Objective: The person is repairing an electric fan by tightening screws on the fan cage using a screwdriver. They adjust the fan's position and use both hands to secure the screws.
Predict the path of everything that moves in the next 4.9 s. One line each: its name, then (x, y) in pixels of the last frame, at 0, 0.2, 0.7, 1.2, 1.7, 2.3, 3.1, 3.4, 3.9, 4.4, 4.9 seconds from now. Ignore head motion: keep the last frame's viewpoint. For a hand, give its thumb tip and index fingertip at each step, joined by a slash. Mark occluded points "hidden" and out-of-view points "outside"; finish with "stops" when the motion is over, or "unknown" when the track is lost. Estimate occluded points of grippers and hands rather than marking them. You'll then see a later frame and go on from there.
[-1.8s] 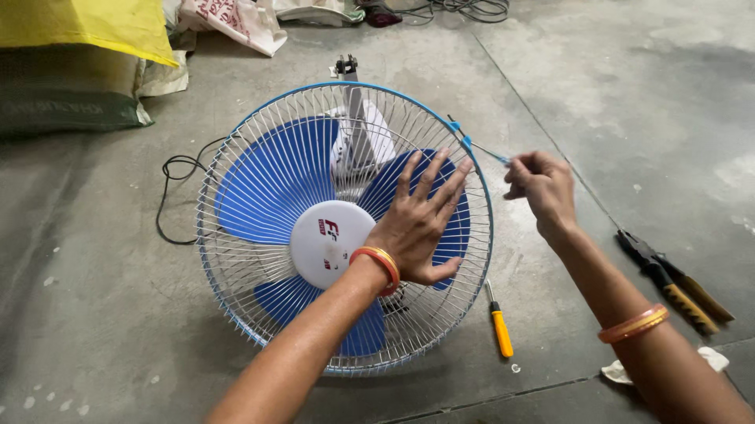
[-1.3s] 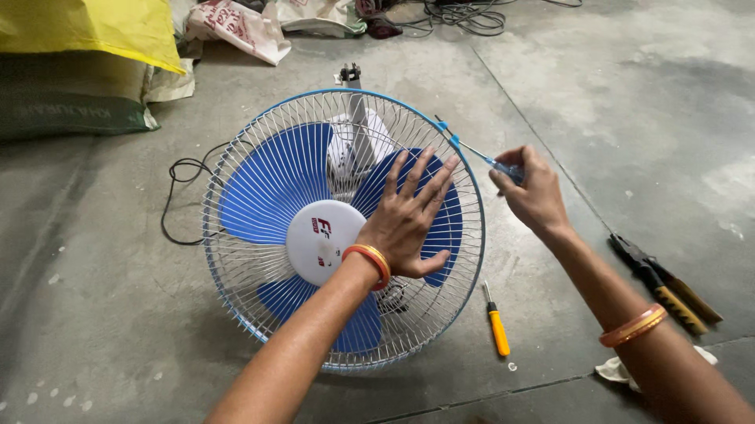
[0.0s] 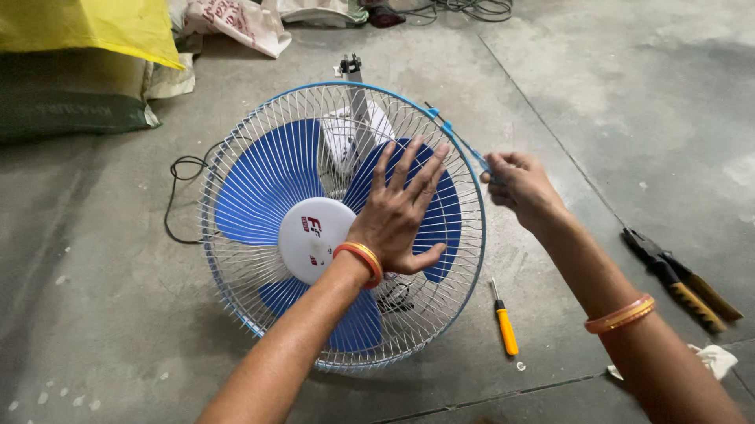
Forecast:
electric fan with blue blades and wire cage: (342, 225) (341, 227) (341, 225) (333, 226) (329, 221) (323, 230) stops
blue-handled screwdriver: (484, 164) (480, 161) (480, 158) (485, 151) (474, 195) (496, 210) (460, 167) (456, 165) (455, 146) (444, 135) (448, 133)
left hand: (441, 244)/(433, 160) (440, 245)/(434, 160) (440, 244)/(432, 162) (437, 246)/(431, 164) (436, 248)/(434, 165) (427, 242)/(425, 172) (414, 116)/(412, 105) (409, 121)/(401, 113) (390, 110)/(387, 105) (388, 107)/(386, 102) (389, 111)/(392, 105)
right hand: (490, 154)/(485, 160) (488, 157)/(486, 162) (492, 160)/(479, 173) (495, 155)/(496, 153) (465, 150)/(462, 157) (496, 187)/(489, 182) (461, 166)/(455, 149) (455, 170)/(451, 154) (453, 146)/(448, 136) (435, 135)/(434, 125) (445, 132)/(444, 131)

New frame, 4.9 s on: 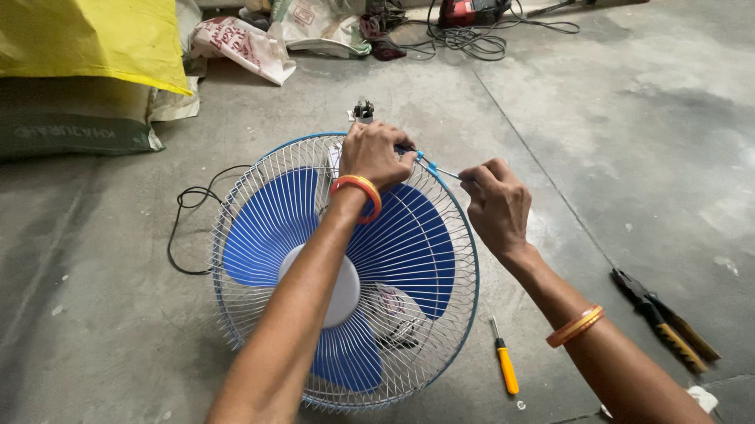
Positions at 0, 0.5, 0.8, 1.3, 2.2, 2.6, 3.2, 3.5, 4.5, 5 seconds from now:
right hand: (464, 180)/(463, 179) (464, 184)/(455, 187) (455, 184)/(454, 181) (456, 179)/(457, 179) (459, 182)/(451, 188) (462, 180)/(451, 181) (454, 181)/(459, 179) (455, 178)/(459, 177) (459, 184)/(452, 195) (467, 189)/(474, 189)

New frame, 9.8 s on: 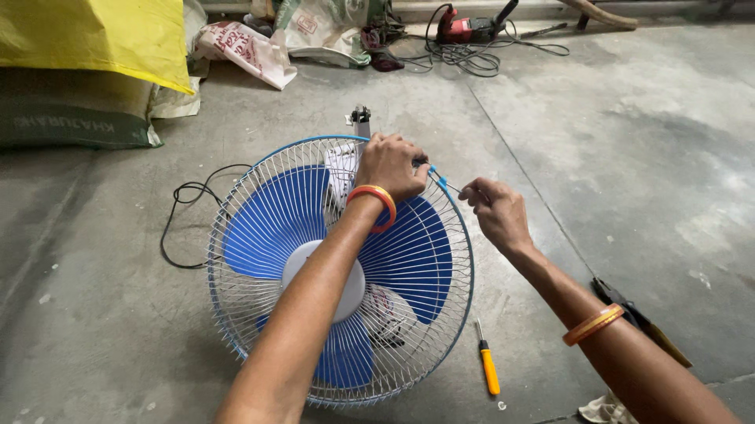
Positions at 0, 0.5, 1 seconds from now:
blue-handled screwdriver: (471, 197) (470, 201) (491, 242)
left hand: (425, 168)/(424, 164) (426, 169)/(426, 164) (459, 180)/(443, 182)
right hand: (466, 190)/(463, 193) (468, 188)/(465, 192) (493, 217)/(486, 223)

